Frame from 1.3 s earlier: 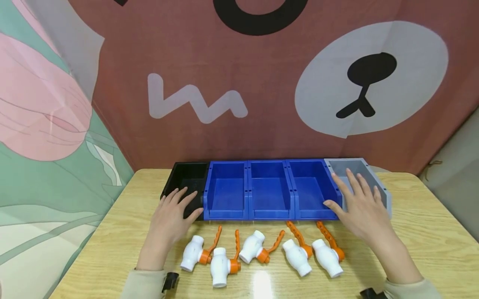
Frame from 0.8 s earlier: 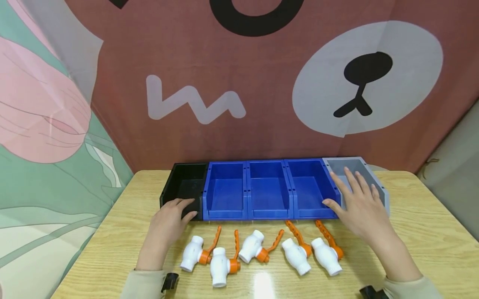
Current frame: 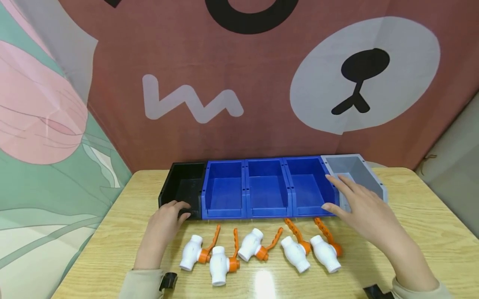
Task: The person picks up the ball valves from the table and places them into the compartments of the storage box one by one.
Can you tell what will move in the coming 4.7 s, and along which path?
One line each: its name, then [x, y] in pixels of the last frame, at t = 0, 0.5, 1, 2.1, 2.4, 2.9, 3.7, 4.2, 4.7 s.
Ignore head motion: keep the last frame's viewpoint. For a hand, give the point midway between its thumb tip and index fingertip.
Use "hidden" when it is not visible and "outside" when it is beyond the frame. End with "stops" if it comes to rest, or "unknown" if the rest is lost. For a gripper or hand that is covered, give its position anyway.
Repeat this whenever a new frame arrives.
white ball valve with orange handle: [327, 251] [327, 251] [327, 251] [327, 251] [327, 252] [332, 252] [355, 241] [371, 215] [372, 197]
right hand: [326, 190] [328, 200] [321, 218] [317, 259] [320, 259] [327, 260] [348, 248] [363, 224] [363, 205]

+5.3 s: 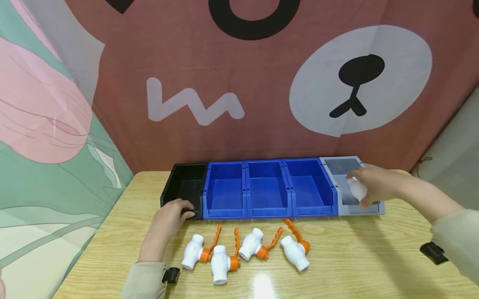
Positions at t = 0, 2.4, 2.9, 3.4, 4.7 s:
white ball valve with orange handle: [362, 188] [346, 188] stops
right hand: [354, 193] [343, 188] [342, 190] [345, 190] [331, 205]

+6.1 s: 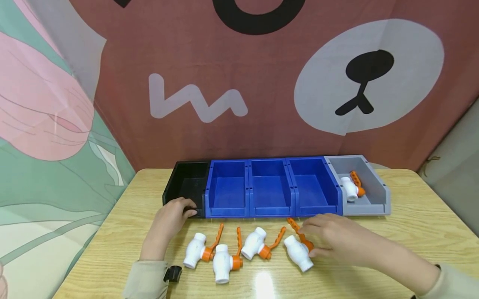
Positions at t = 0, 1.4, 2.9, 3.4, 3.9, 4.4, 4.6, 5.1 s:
white ball valve with orange handle: [300, 251] [300, 250] [307, 254] [312, 247] [318, 237] [324, 223] [326, 218] [326, 211]
right hand: [306, 245] [295, 257] [302, 258] [307, 253] [313, 242] [319, 228] [321, 223] [321, 216]

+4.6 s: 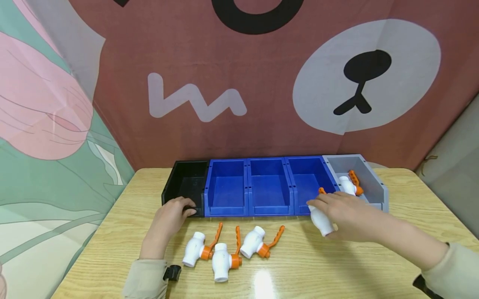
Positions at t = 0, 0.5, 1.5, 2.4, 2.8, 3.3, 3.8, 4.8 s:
white ball valve with orange handle: [324, 217] [324, 210] [318, 193] [311, 187] [310, 188] stops
right hand: [320, 222] [319, 215] [312, 197] [304, 189] stops

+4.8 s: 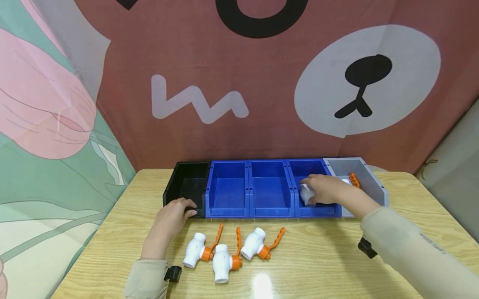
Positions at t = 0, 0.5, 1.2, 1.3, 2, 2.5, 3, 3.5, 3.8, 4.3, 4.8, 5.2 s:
right hand: [305, 195] [307, 195] [309, 201] [308, 201] [295, 212] [282, 223] [266, 231] [258, 236] [253, 240] [249, 246] stops

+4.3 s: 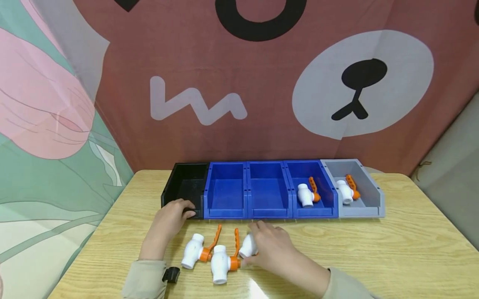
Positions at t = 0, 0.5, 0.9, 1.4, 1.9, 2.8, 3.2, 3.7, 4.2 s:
white ball valve with orange handle: [254, 246] [253, 246] [253, 246] [256, 246] [258, 244] [266, 223] [271, 214] [270, 203] [268, 194]
right hand: [247, 247] [246, 251] [247, 250] [250, 252] [253, 250] [261, 228] [266, 221] [266, 211] [262, 202]

